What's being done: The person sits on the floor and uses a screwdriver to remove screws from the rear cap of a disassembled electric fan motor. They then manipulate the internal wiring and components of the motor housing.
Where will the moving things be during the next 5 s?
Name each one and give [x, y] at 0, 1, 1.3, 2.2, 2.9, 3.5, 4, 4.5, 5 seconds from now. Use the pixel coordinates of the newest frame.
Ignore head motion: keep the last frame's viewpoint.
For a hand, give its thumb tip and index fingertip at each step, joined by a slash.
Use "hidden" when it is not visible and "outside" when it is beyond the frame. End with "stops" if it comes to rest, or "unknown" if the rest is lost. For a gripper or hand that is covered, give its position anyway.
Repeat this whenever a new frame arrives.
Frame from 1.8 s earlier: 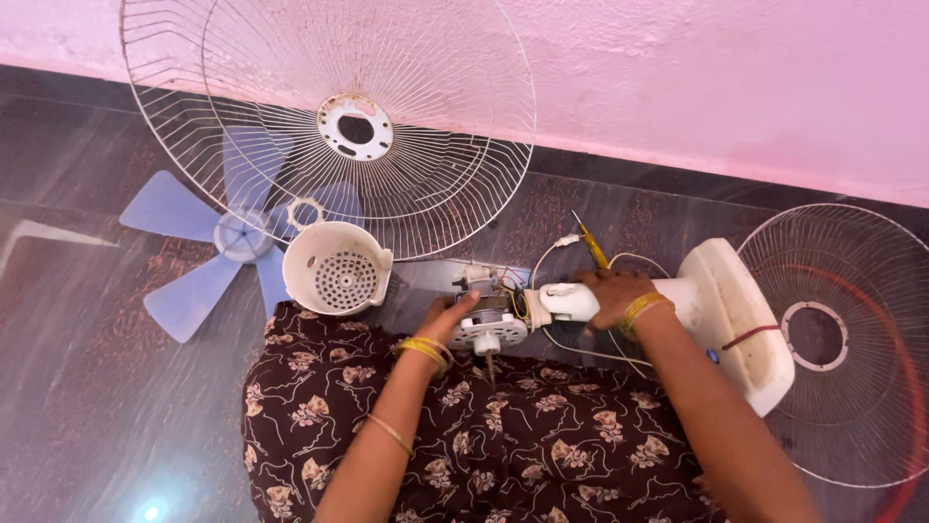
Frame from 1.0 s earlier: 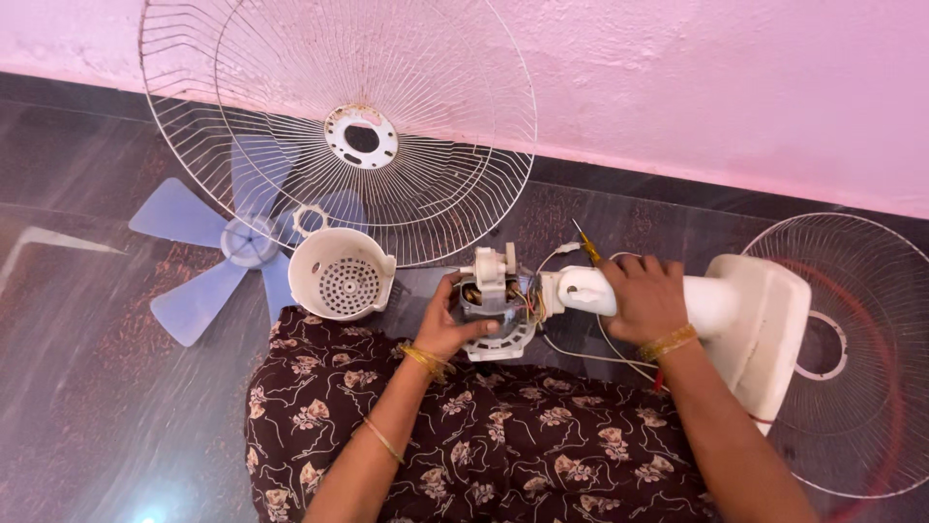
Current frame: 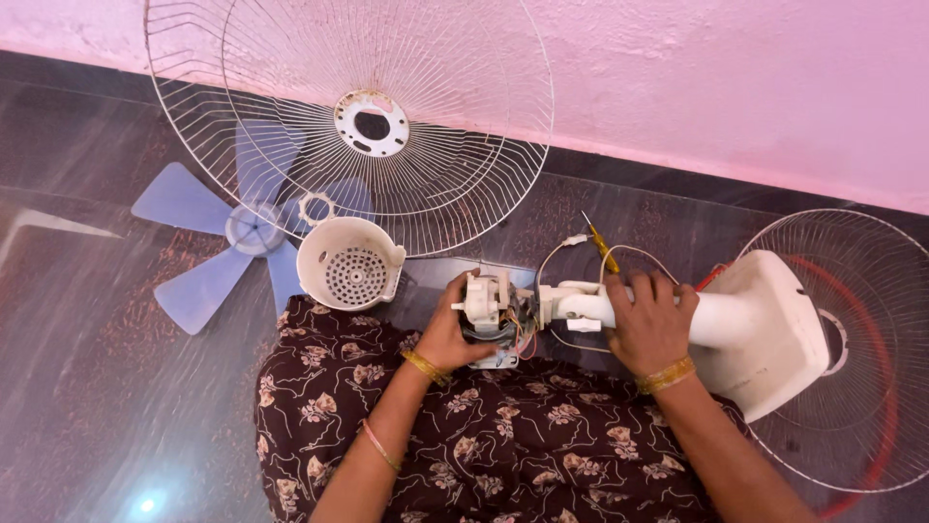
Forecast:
white fan stand with exposed motor: [660, 314] [661, 328] [653, 325] [645, 325] [656, 326] [652, 327] [645, 325] stops
yellow screwdriver: [602, 245] [602, 245] [602, 245] [594, 217] [561, 359] [508, 384] [484, 387] hidden hidden
left hand: [497, 346]/[471, 269] [502, 351]/[487, 281] [503, 352]/[490, 283] [509, 358]/[493, 289] [512, 359]/[503, 287] stops
right hand: [611, 324]/[609, 278] [606, 344]/[596, 286] [589, 233]/[584, 213] [593, 227]/[596, 220] [571, 368]/[573, 350] [541, 382]/[535, 363] [526, 377]/[515, 362] [528, 387]/[505, 362] [518, 377]/[519, 365]

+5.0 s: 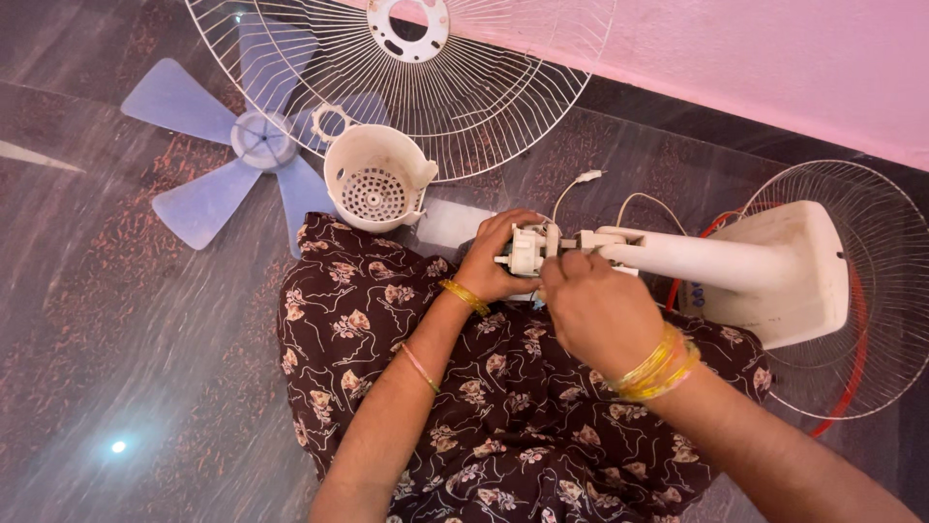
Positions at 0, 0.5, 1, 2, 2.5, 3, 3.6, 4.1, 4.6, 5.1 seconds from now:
yellow screwdriver: hidden hidden hidden hidden hidden hidden hidden [572, 275] [566, 275] [581, 295]
right hand: [562, 298]/[562, 287] [547, 314]/[551, 303] [572, 293]/[568, 283] [548, 299]/[551, 294] [561, 293]/[558, 284] [565, 294]/[558, 284] [558, 286]/[554, 270] [583, 283]/[572, 271] [578, 283]/[566, 273] [540, 316]/[541, 307]

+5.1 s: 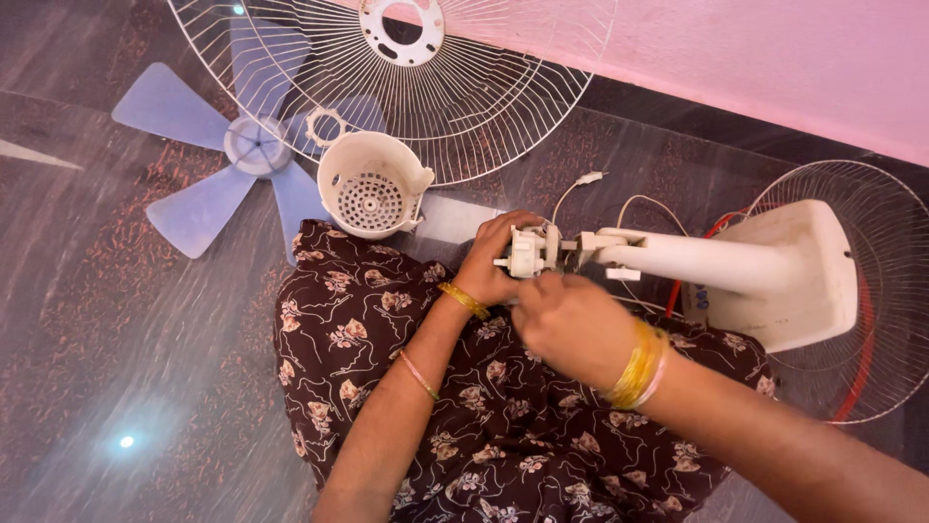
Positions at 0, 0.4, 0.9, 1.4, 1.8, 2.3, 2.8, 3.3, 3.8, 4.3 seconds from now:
yellow screwdriver: [578, 298] [589, 312] [602, 328] [610, 319] [624, 303] [619, 265] [621, 277] [622, 268] stops
left hand: [540, 289]/[537, 221] [540, 297]/[536, 227] [537, 304]/[535, 235] [542, 304]/[535, 233] [541, 306]/[536, 233] [538, 297]/[526, 227] [544, 292]/[534, 234] [556, 270]/[540, 233] stops
right hand: [537, 320]/[539, 311] [577, 322]/[561, 300] [608, 338]/[606, 323] [612, 327]/[614, 308] [628, 315]/[631, 290] [632, 279]/[628, 252] [635, 286]/[637, 269] [635, 278]/[641, 262] stops

